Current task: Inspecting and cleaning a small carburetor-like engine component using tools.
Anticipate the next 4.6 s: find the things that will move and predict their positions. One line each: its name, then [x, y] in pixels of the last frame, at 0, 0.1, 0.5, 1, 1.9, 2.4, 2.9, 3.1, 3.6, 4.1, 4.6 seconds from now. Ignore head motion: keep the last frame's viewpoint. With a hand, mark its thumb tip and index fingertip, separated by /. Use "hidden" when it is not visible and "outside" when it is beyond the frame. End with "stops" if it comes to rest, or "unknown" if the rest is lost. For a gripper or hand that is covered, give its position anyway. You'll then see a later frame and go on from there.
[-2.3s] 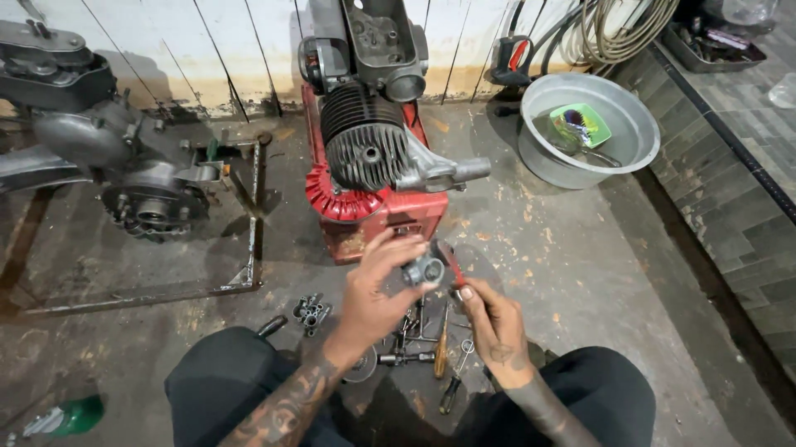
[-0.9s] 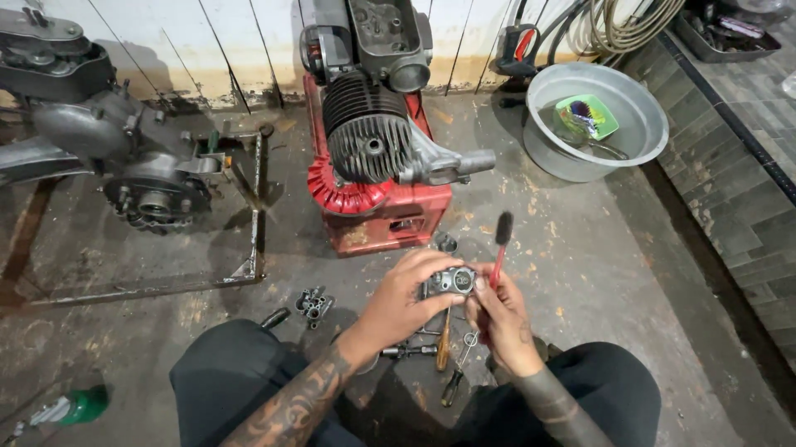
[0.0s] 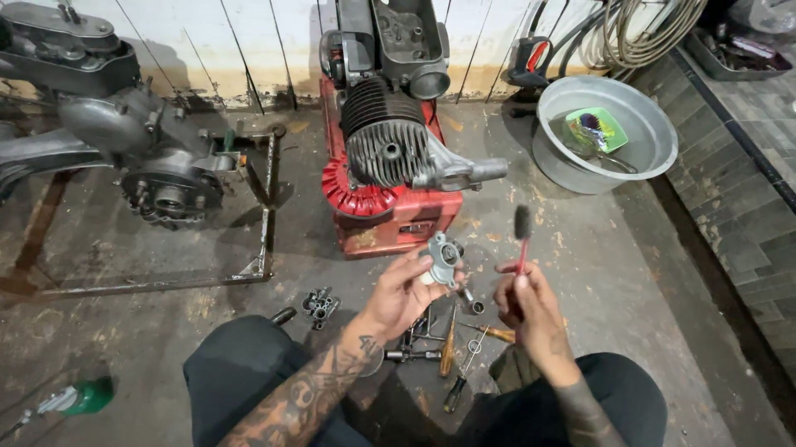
small gray metal carburetor part with white float: [443, 260] [443, 262] [443, 272] [447, 268] [451, 275] [453, 281] [454, 292] [454, 295] [449, 287] [443, 273] [447, 279]
red-handled toothbrush with dark bristles: [522, 253] [503, 267] [485, 284] [493, 275] [493, 285] [508, 274] [509, 268] [502, 279] [499, 288] [496, 280] [501, 277]
left hand: [428, 262]/[451, 247] [428, 263]/[452, 249] [431, 267]/[455, 253] [436, 270]/[451, 256] [444, 277]/[455, 260] [445, 284]/[453, 260] [444, 294]/[461, 271] [446, 299]/[463, 275] [447, 299]/[463, 270] [463, 293]/[454, 261] [468, 299]/[459, 270]
right hand: [517, 278]/[497, 269] [499, 294]/[485, 271] [492, 287]/[479, 290] [504, 284]/[500, 281] [499, 283]/[488, 275] [519, 276]/[506, 265] [516, 271]/[504, 264] [509, 279]/[493, 271] [504, 293]/[496, 279] [506, 283]/[505, 269] [508, 280]/[506, 267]

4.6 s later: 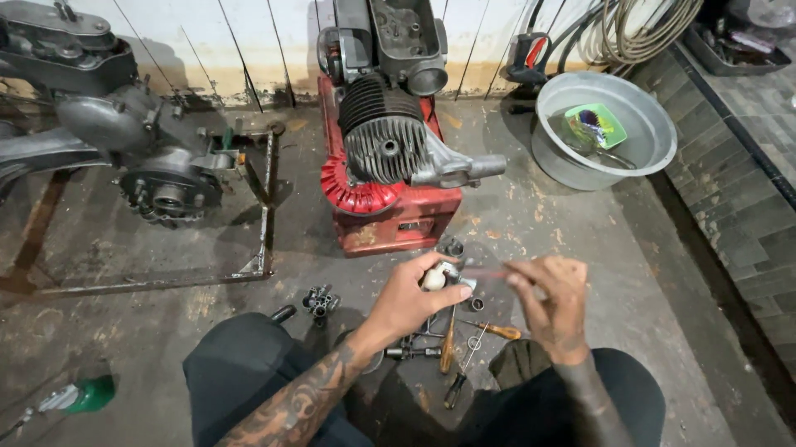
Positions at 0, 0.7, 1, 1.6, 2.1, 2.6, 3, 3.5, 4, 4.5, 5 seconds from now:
red-handled toothbrush with dark bristles: [500, 273] [507, 267] [520, 259] [519, 263] [521, 265] [523, 263] [509, 284] [518, 277] [516, 273] [508, 278] [508, 274]
left hand: [467, 296]/[458, 267] [463, 288]/[456, 261] [467, 292]/[466, 263] [464, 296]/[467, 265] [467, 299]/[472, 268] [466, 294]/[468, 269] [468, 295]/[471, 268] [467, 298]/[463, 260] [466, 291]/[463, 258] [449, 276]/[458, 250] [448, 273]/[456, 249]
right hand: [508, 276]/[505, 263] [517, 269]/[513, 257] [528, 263]/[523, 253] [525, 267]/[517, 262] [531, 269]/[518, 261] [532, 266]/[523, 253] [516, 283]/[508, 269] [529, 279]/[523, 264] [523, 276]/[520, 260] [520, 278]/[513, 262] [522, 276]/[512, 260]

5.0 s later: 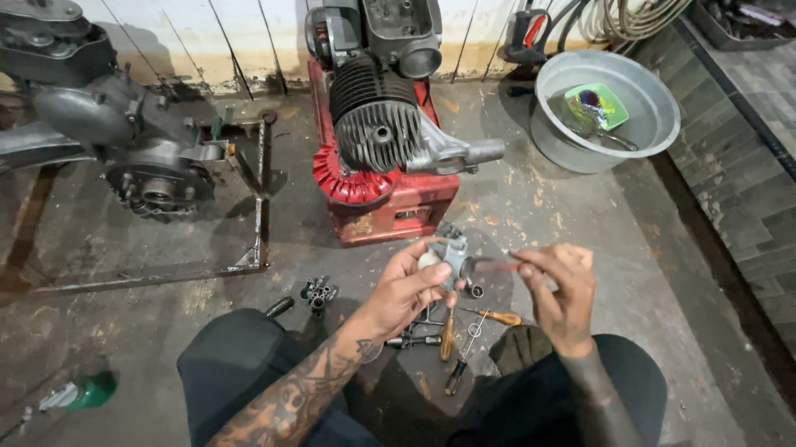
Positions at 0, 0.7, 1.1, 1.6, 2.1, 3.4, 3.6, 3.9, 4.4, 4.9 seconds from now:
small gray metal carburetor part with white float: [449, 258] [448, 255] [449, 253] [442, 247] [443, 251] [445, 251] [445, 252] [446, 250] [431, 238] [252, 115]
red-handled toothbrush with dark bristles: [509, 267] [507, 263] [507, 263] [501, 265] [506, 264] [510, 263] [510, 266] [509, 262] [563, 214] [581, 225]
left hand: [446, 267]/[455, 242] [449, 269]/[451, 241] [450, 264]/[451, 240] [443, 260]/[446, 238] [440, 253]/[447, 246] [443, 262]/[447, 236] [445, 264]/[449, 238] [448, 263]/[450, 236] [422, 244]/[434, 223] [233, 118]/[239, 97]
right hand: [523, 268]/[512, 252] [518, 265]/[509, 257] [517, 264]/[511, 254] [511, 265]/[506, 253] [515, 265]/[510, 253] [520, 263]/[516, 254] [520, 266]/[515, 257] [518, 261]/[517, 253] [577, 226]/[576, 226] [595, 235]/[591, 232]

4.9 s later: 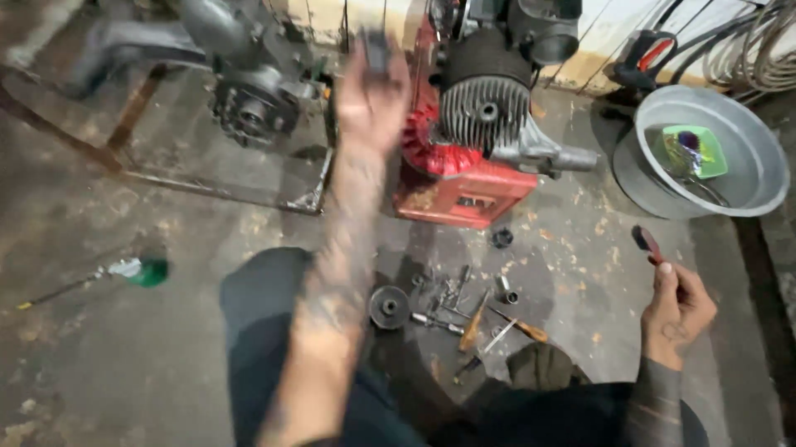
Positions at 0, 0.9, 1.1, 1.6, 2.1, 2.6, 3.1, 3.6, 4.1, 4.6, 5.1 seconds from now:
small gray metal carburetor part with white float: [376, 55] [381, 250] [330, 268] [292, 268] [460, 131] [520, 144] [554, 139] [577, 137] [589, 152] [581, 153] [577, 179]
red-handled toothbrush with dark bristles: [654, 253] [562, 208] [502, 210] [474, 222] [583, 254] [630, 232] [608, 179] [622, 166] [638, 183] [624, 185] [676, 200]
left hand: [360, 52]/[368, 35] [371, 253]/[373, 253] [320, 275]/[329, 265] [274, 271]/[296, 261] [436, 134]/[466, 127] [500, 150]/[527, 119] [538, 151]/[554, 126] [566, 143]/[576, 108] [569, 159]/[598, 129] [564, 153]/[585, 130] [564, 184]/[582, 152]
right hand: [667, 268]/[662, 264] [561, 222]/[554, 211] [499, 221]/[499, 208] [483, 240]/[475, 222] [580, 287]/[582, 259] [632, 271]/[643, 234] [626, 177]/[616, 180] [662, 117]/[639, 164] [689, 142]/[668, 184] [665, 150]/[658, 185] [722, 161]/[678, 186]

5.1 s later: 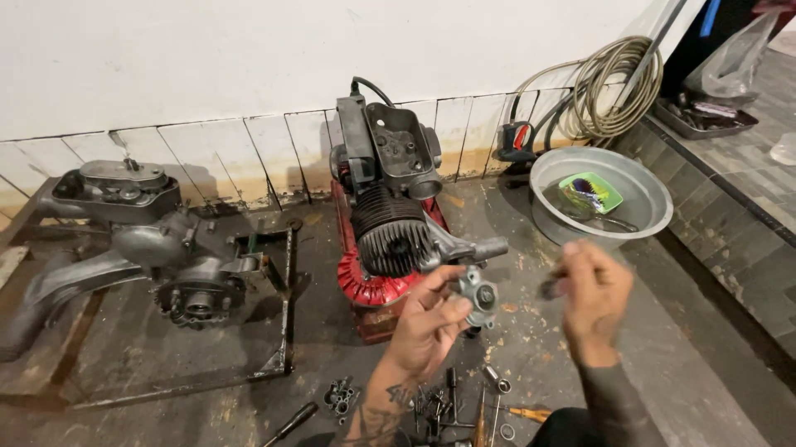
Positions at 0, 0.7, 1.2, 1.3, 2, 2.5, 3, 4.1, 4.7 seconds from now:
small gray metal carburetor part with white float: [476, 297] [486, 301] [482, 295] [480, 294] [489, 307] [483, 310] [481, 313] [488, 320] [491, 325]
red-handled toothbrush with dark bristles: [557, 286] [561, 291] [555, 289] [551, 290] [559, 279] [550, 286] [550, 291] [529, 308] [526, 305]
left hand: [467, 306]/[471, 272] [478, 316]/[480, 274] [482, 317]/[479, 278] [480, 315]/[478, 276] [507, 331]/[502, 291] [496, 323]/[501, 295] [494, 326]/[500, 298] [500, 336]/[502, 297] [499, 342]/[494, 285]
right hand: [570, 248]/[554, 273] [575, 253]/[574, 281] [574, 254]/[582, 284] [565, 254]/[575, 285] [571, 245]/[575, 282] [562, 253]/[570, 283] [559, 254]/[566, 284] [537, 267]/[550, 296] [539, 269]/[552, 294]

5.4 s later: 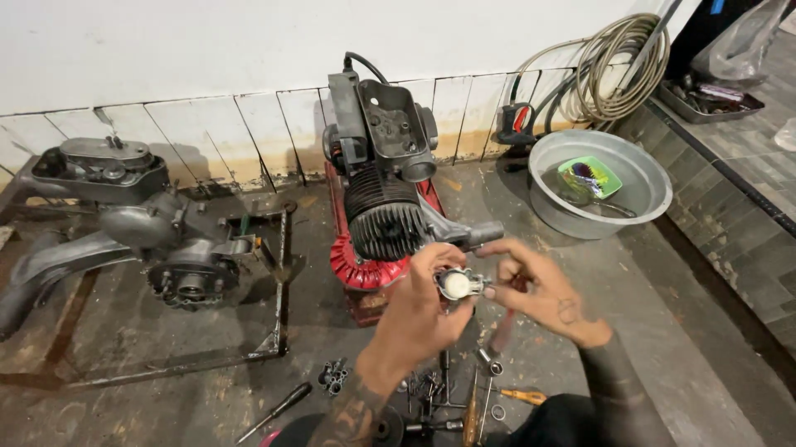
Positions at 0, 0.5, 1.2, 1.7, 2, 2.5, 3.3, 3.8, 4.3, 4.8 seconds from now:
small gray metal carburetor part with white float: [459, 286] [450, 277] [453, 252] [448, 252] [452, 256] [469, 265] [473, 272] [469, 277] [481, 291] [478, 287]
red-handled toothbrush with dark bristles: [507, 320] [501, 328] [551, 264] [511, 247] [508, 256] [526, 251] [525, 256] [528, 243] [521, 262] [513, 270]
left hand: [471, 303]/[445, 249] [458, 296]/[437, 236] [468, 278]/[446, 241] [473, 280]/[438, 247] [475, 285]/[440, 250] [478, 293]/[462, 249] [463, 290]/[477, 249] [454, 290]/[470, 245] [473, 305]/[487, 260] [462, 294]/[483, 252]
right hand: [491, 296]/[478, 256] [469, 288]/[460, 271] [555, 230]/[502, 244] [511, 247]/[524, 255] [506, 255]/[518, 260] [528, 246]/[532, 253] [531, 253]/[530, 263] [534, 243]/[537, 253] [514, 262]/[524, 261] [504, 272]/[513, 269]

